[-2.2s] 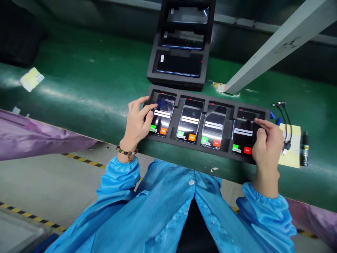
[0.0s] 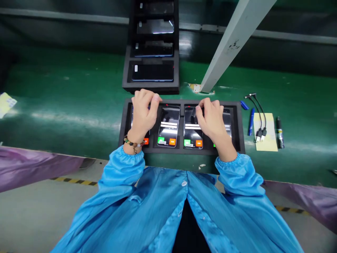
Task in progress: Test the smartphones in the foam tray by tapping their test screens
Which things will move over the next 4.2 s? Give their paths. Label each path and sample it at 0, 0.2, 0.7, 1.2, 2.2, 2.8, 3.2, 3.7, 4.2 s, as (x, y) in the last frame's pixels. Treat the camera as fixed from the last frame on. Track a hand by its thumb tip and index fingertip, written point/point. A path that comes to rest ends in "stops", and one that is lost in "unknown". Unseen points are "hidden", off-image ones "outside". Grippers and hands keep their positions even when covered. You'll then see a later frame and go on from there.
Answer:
left hand: (158, 96)/(162, 104) (149, 92)/(155, 101) (125, 127)/(130, 123) (125, 130)/(122, 122) (138, 119)/(130, 107) (133, 119)/(133, 112) unknown
right hand: (198, 108)/(198, 109) (212, 112)/(207, 107) (234, 138)/(224, 131) (197, 153)/(188, 146) (237, 133)/(226, 126) (201, 135)/(194, 128) (183, 133)/(177, 127) (241, 124)/(237, 117) (237, 121)/(233, 120)

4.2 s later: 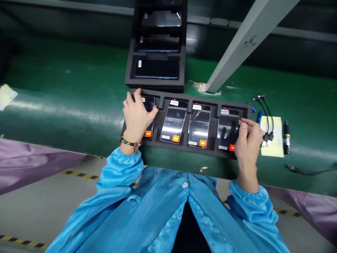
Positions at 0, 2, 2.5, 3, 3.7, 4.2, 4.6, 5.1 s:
right hand: (245, 125)/(240, 122) (201, 122)/(200, 119) (184, 125)/(186, 114) (191, 129)/(186, 117) (239, 137)/(231, 128) (242, 140)/(233, 131) (239, 141)/(229, 136) (199, 145)/(189, 139)

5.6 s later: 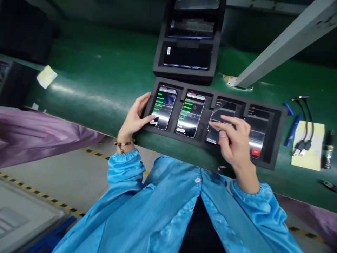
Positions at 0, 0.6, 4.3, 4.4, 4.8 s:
left hand: (157, 118)/(150, 94) (156, 97)/(154, 88) (148, 97)/(151, 93) (150, 98)/(153, 92) (155, 108)/(159, 104)
right hand: (221, 133)/(212, 125) (278, 134)/(283, 120) (286, 121)/(285, 109) (294, 132)/(289, 121) (275, 139)/(263, 130)

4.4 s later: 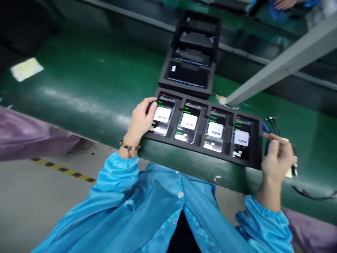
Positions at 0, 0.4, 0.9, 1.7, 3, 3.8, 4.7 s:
left hand: (155, 105)/(157, 100) (159, 115)/(162, 112) (159, 117)/(162, 115) (159, 119)/(163, 117) (153, 111)/(151, 101) (157, 123)/(152, 103) (158, 116)/(152, 101)
right hand: (273, 142)/(268, 134) (261, 148)/(250, 141) (235, 147)/(227, 139) (256, 148)/(245, 138) (200, 144)/(192, 135) (199, 141)/(191, 133) (254, 140)/(254, 129)

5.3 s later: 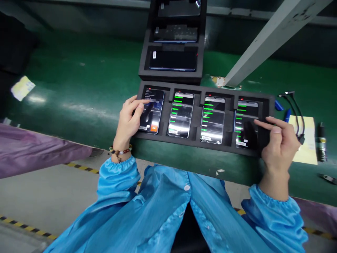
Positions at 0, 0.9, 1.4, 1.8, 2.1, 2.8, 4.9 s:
left hand: (143, 105)/(148, 102) (154, 109)/(159, 102) (174, 115)/(181, 110) (204, 126)/(212, 123) (206, 117)/(213, 115) (140, 112)/(145, 107) (189, 115)/(194, 115)
right hand: (276, 129)/(264, 119) (269, 127)/(259, 116) (272, 132)/(253, 128) (273, 132)/(252, 128) (272, 132)/(252, 129) (225, 135)/(214, 129) unknown

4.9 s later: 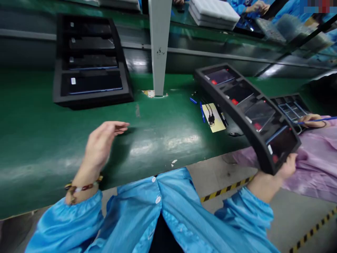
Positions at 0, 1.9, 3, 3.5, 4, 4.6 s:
black foam tray of phones: (92, 55) (90, 59) (140, 142) (139, 138) stops
left hand: (121, 126)/(129, 125) (58, 85)/(61, 93) (45, 157)/(55, 163) (93, 146)/(83, 134) (95, 140)/(89, 128) (132, 134)/(129, 120)

